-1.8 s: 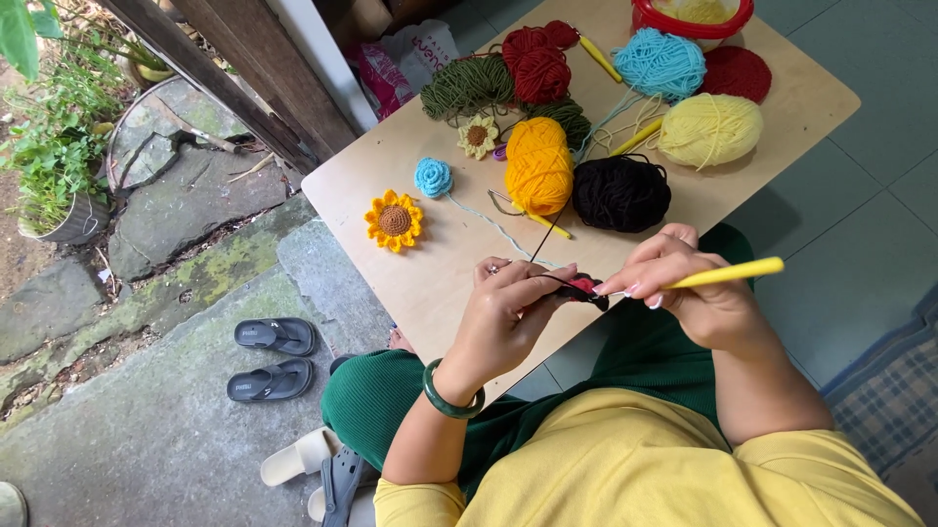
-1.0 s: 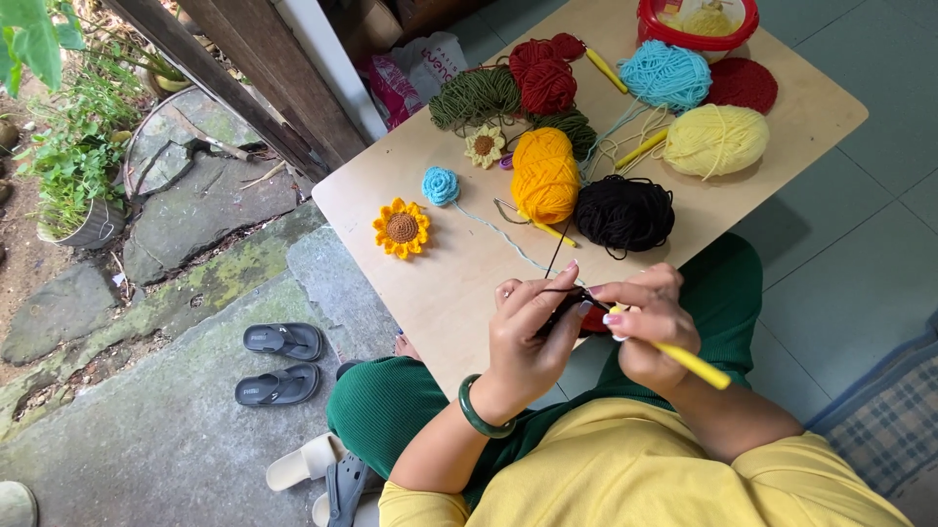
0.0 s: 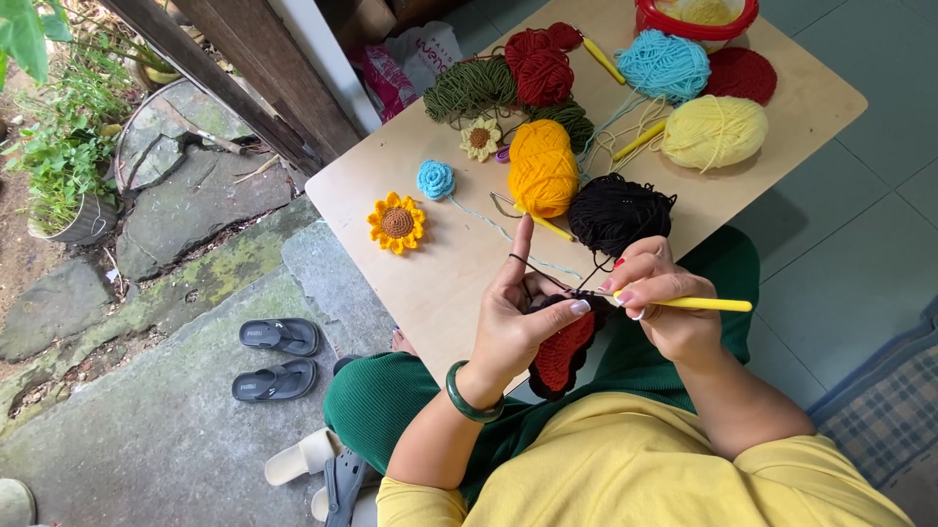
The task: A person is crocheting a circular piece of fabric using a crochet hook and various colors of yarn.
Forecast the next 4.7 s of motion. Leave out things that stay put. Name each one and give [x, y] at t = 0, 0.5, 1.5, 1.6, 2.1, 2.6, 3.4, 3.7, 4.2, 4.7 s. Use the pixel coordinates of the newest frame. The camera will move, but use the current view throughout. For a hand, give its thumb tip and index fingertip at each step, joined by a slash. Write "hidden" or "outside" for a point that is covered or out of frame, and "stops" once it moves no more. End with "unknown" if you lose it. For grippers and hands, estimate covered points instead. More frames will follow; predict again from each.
yellow-handled crochet hook: [677, 302] [672, 308] [694, 282] [688, 274] [657, 284] [673, 278] [701, 300] [668, 270] [640, 363] [697, 301]
red and black crochet piece: [563, 348] [559, 350] [557, 362] [557, 362] [565, 351] [561, 364] [555, 379] [553, 369] [575, 361] [558, 367]
left hand: [587, 308]/[526, 222] [581, 309]/[513, 217] [584, 334]/[545, 223] [585, 336]/[551, 224] [578, 317]/[534, 221] [589, 334]/[548, 219] [585, 368]/[577, 245] [588, 353]/[572, 238] [599, 321]/[559, 238] [582, 338]/[567, 249]
right hand: [625, 300]/[622, 309] [623, 306]/[617, 316] [648, 294]/[645, 306] [650, 289]/[643, 298] [631, 291]/[622, 285] [640, 293]/[635, 296] [652, 325]/[645, 334] [645, 289]/[632, 291] [593, 337]/[593, 343] [649, 308]/[646, 316]

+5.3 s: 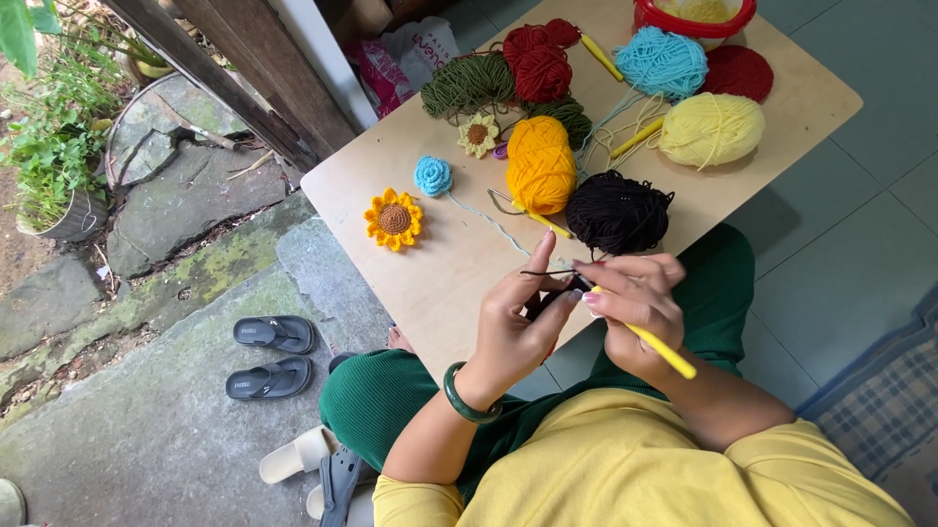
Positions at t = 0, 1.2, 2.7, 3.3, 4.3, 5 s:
yellow-handled crochet hook: [642, 334] [647, 345] [662, 334] [662, 321] [688, 290] [677, 264]
red and black crochet piece: [554, 297] [572, 330] [563, 368] [555, 363] [539, 353] [541, 335]
left hand: [574, 295]/[553, 233] [588, 298]/[576, 242] [589, 326]/[571, 252] [584, 332]/[574, 259] [569, 321]/[567, 261] [579, 319]/[574, 253]
right hand: [589, 303]/[583, 307] [591, 315]/[588, 315] [606, 333]/[605, 342] [604, 325]/[609, 337] [642, 302]/[639, 313] [645, 275]/[633, 275]

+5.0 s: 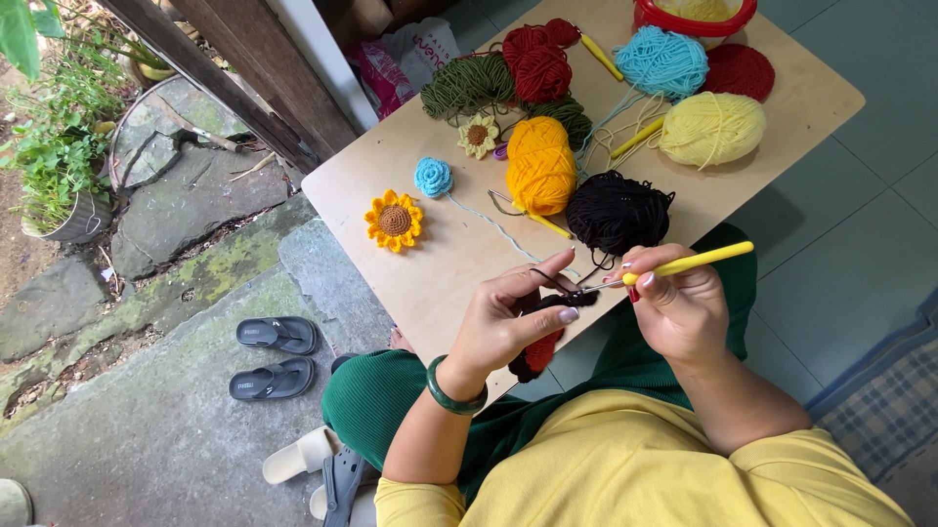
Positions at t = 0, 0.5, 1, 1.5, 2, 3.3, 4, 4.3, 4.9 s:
yellow-handled crochet hook: [677, 265] [624, 353] [687, 301] [653, 305] [686, 258] [694, 329] [694, 244] [670, 248] [621, 248]
red and black crochet piece: [541, 337] [572, 337] [555, 349] [547, 324] [562, 330] [584, 349] [567, 294] [561, 328] [565, 347]
left hand: [579, 321]/[573, 255] [588, 293]/[571, 245] [577, 314]/[570, 266] [570, 291]/[569, 257] [581, 308]/[580, 265] [587, 317]/[587, 244] [577, 288]/[572, 238] [576, 300]/[545, 222] [527, 270]/[540, 242]
right hand: [645, 276]/[633, 276] [588, 311]/[581, 326] [638, 306]/[637, 313] [605, 300]/[593, 295] [653, 274]/[641, 278] [635, 328]/[624, 320] [655, 267]/[640, 271] [648, 269]/[632, 269] [600, 270]/[591, 275]

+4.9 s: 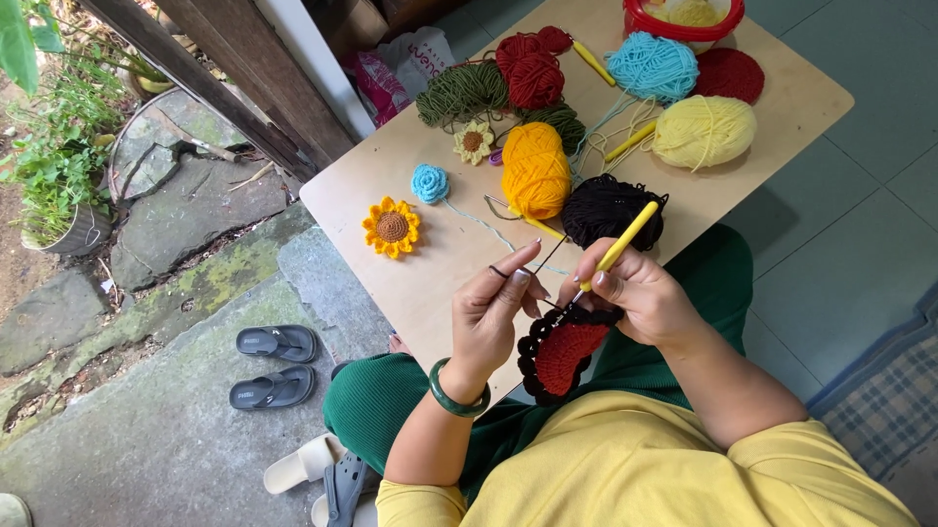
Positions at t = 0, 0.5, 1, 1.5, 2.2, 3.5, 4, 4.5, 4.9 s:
yellow-handled crochet hook: [616, 252] [613, 231] [614, 224] [648, 280] [663, 285] [671, 285] [681, 282] [655, 283] [634, 350]
red and black crochet piece: [563, 351] [568, 337] [569, 335] [553, 322] [557, 336] [548, 348] [544, 363] [558, 347] [573, 355]
left hand: [523, 276]/[535, 248] [491, 241]/[479, 254] [541, 294]/[543, 307] [563, 282]/[551, 242] [572, 301]/[548, 249] [576, 317]/[556, 245] [575, 330]/[572, 262] [580, 316]/[557, 252] [585, 311]/[563, 258]
right hand: [596, 274]/[587, 280] [601, 244]/[591, 251] [600, 239]/[588, 247] [619, 278]/[607, 277] [625, 297]/[625, 296] [630, 302]/[626, 305] [636, 306]/[631, 309] [621, 294]/[611, 289] [597, 319]/[588, 337]

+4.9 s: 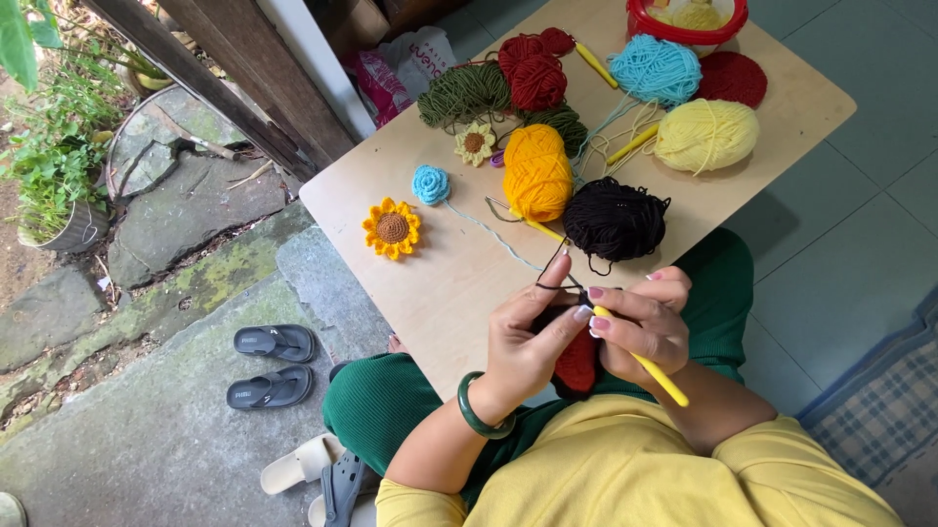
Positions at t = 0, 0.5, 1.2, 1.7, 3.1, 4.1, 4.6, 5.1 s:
yellow-handled crochet hook: [636, 351] [685, 319] [654, 294] [679, 262] [668, 285] [684, 248] [668, 270] [681, 329]
red and black crochet piece: [575, 356] [561, 377] [553, 346] [560, 340] [564, 299] [574, 274] [564, 335] [565, 342]
left hand: [587, 312]/[565, 258] [578, 330]/[564, 259] [574, 309]/[560, 250] [577, 310]/[571, 255] [565, 293]/[559, 248] [557, 281]/[578, 249] [578, 296]/[555, 228] [576, 310]/[558, 237]
right hand: [599, 320]/[590, 338] [634, 326]/[636, 328] [614, 299]/[600, 295] [646, 276]/[640, 272] [615, 284]/[599, 287] [636, 271]/[621, 275] [634, 285]/[624, 284] [638, 321]/[628, 330]

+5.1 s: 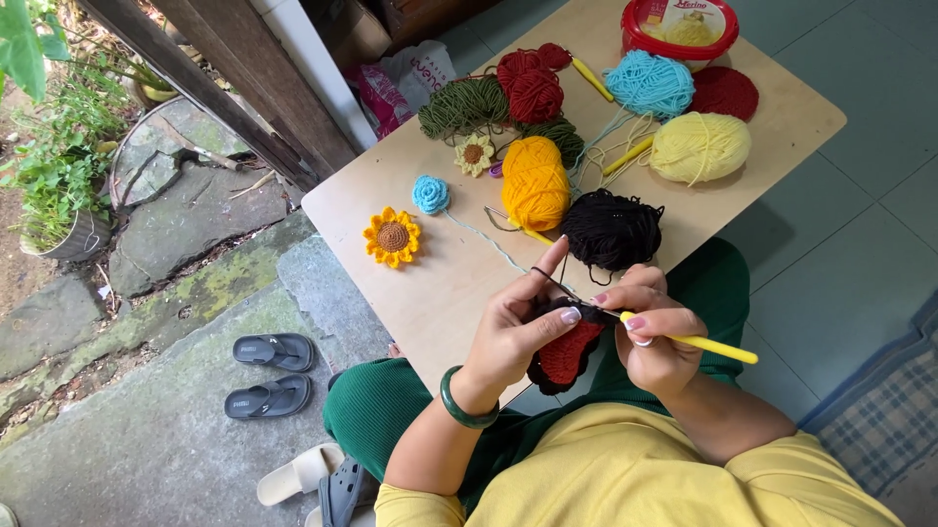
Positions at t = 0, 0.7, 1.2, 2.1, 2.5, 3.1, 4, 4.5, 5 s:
yellow-handled crochet hook: [680, 335] [664, 331] [682, 302] [651, 270] [633, 371] [667, 348] [683, 308] [694, 302] [648, 313]
red and black crochet piece: [566, 348] [566, 372] [552, 364] [556, 353] [568, 354] [562, 349] [561, 362] [555, 366] [556, 345]
left hand: [577, 317]/[559, 245] [592, 331]/[564, 247] [581, 330]/[546, 241] [583, 328]/[563, 238] [589, 323]/[548, 248] [589, 325]/[543, 240] [585, 331]/[547, 243] [576, 338]/[553, 247] [580, 312]/[535, 238]
right hand: [637, 327]/[627, 337] [623, 335]/[613, 342] [648, 322]/[647, 325] [629, 289]/[617, 284] [600, 336]/[593, 355] [617, 339]/[611, 338] [639, 319]/[646, 319] [646, 316]/[649, 322] [608, 310]/[592, 308]

